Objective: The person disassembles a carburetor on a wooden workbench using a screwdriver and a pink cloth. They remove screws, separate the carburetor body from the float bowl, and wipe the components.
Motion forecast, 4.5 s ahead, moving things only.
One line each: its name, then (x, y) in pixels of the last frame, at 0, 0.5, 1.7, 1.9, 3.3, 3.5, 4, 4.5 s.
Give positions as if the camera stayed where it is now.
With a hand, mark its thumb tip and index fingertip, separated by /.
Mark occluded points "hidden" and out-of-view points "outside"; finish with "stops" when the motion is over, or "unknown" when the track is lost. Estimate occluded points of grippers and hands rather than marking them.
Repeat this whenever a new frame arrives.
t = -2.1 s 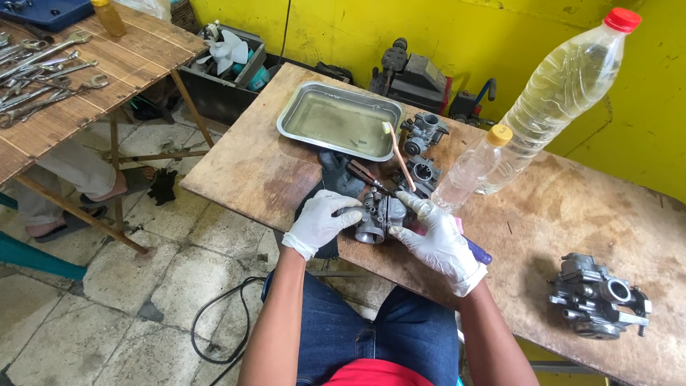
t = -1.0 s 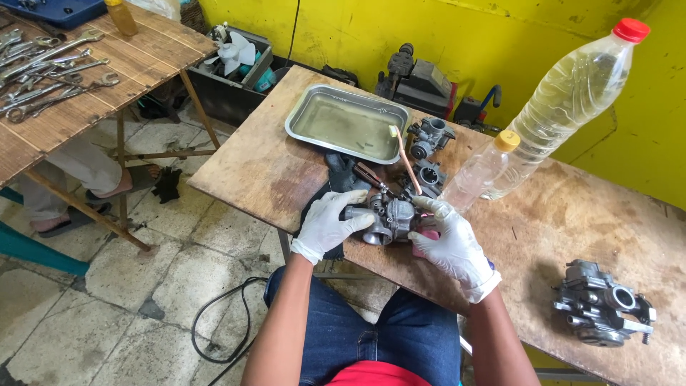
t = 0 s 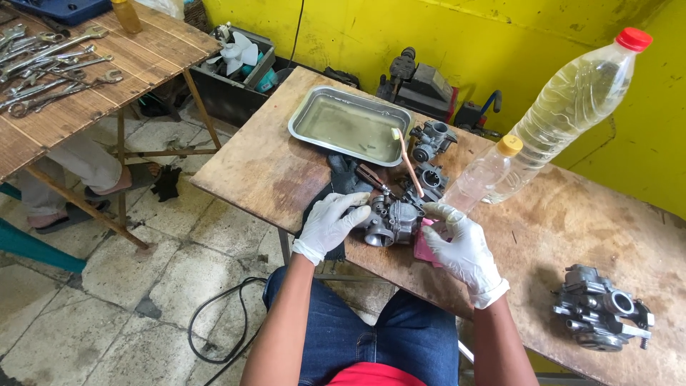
grey metal carburetor: (388, 222) (385, 223) (379, 244) (380, 244) (386, 226) (389, 224) (386, 223) (384, 220)
left hand: (368, 210)/(366, 197) (363, 205)/(371, 197) (367, 227)/(373, 204) (369, 228)/(375, 208) (362, 209)/(371, 196) (364, 213)/(370, 192) (370, 220)/(370, 191) (369, 220)/(369, 191)
right hand: (424, 236)/(425, 210) (392, 246)/(405, 194) (391, 267)/(406, 241) (391, 267)/(406, 242) (392, 257)/(408, 207) (409, 244)/(415, 207) (427, 211)/(427, 191) (372, 138)/(372, 139)

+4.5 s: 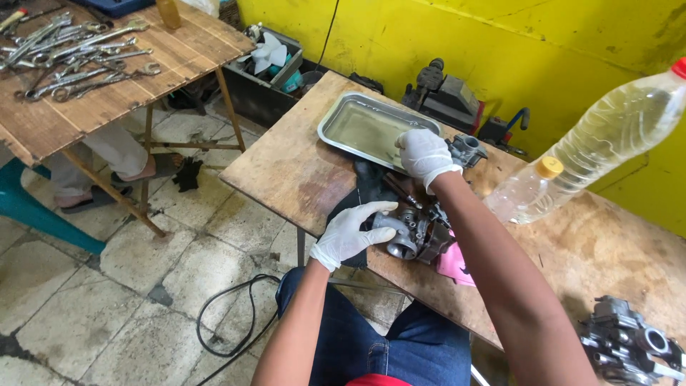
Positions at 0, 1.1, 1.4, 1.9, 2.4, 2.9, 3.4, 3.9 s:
left hand: (396, 231)/(397, 202) (399, 237)/(398, 205) (403, 246)/(397, 206) (403, 247)/(398, 207) (404, 248)/(398, 208) (403, 248)/(398, 209) (410, 262)/(402, 205) (417, 264)/(408, 206)
right hand: (401, 148)/(400, 148) (408, 159)/(406, 156) (442, 204)/(437, 190) (432, 254)/(435, 244) (426, 249)/(426, 239) (427, 253)/(429, 243) (435, 258)/(429, 242) (434, 257)/(428, 241)

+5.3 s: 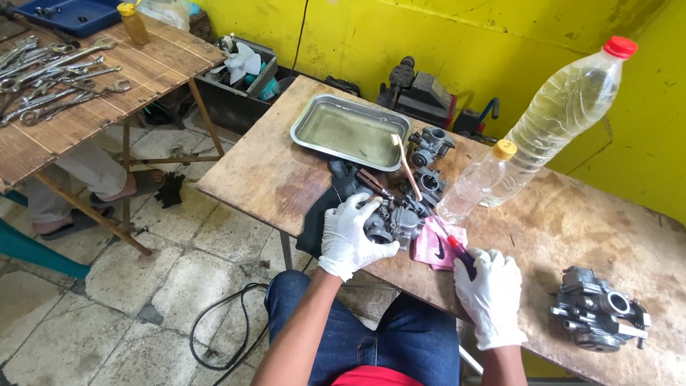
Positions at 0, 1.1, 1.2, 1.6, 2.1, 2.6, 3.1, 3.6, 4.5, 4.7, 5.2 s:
right hand: (457, 260)/(471, 251) (465, 275)/(465, 253) (465, 274)/(467, 252) (467, 276)/(468, 257) (488, 262)/(489, 256) (494, 256)/(506, 240) (497, 256)/(515, 235) (502, 259)/(525, 233) (501, 255)/(524, 240) (506, 261)/(534, 237) (500, 262)/(525, 239)

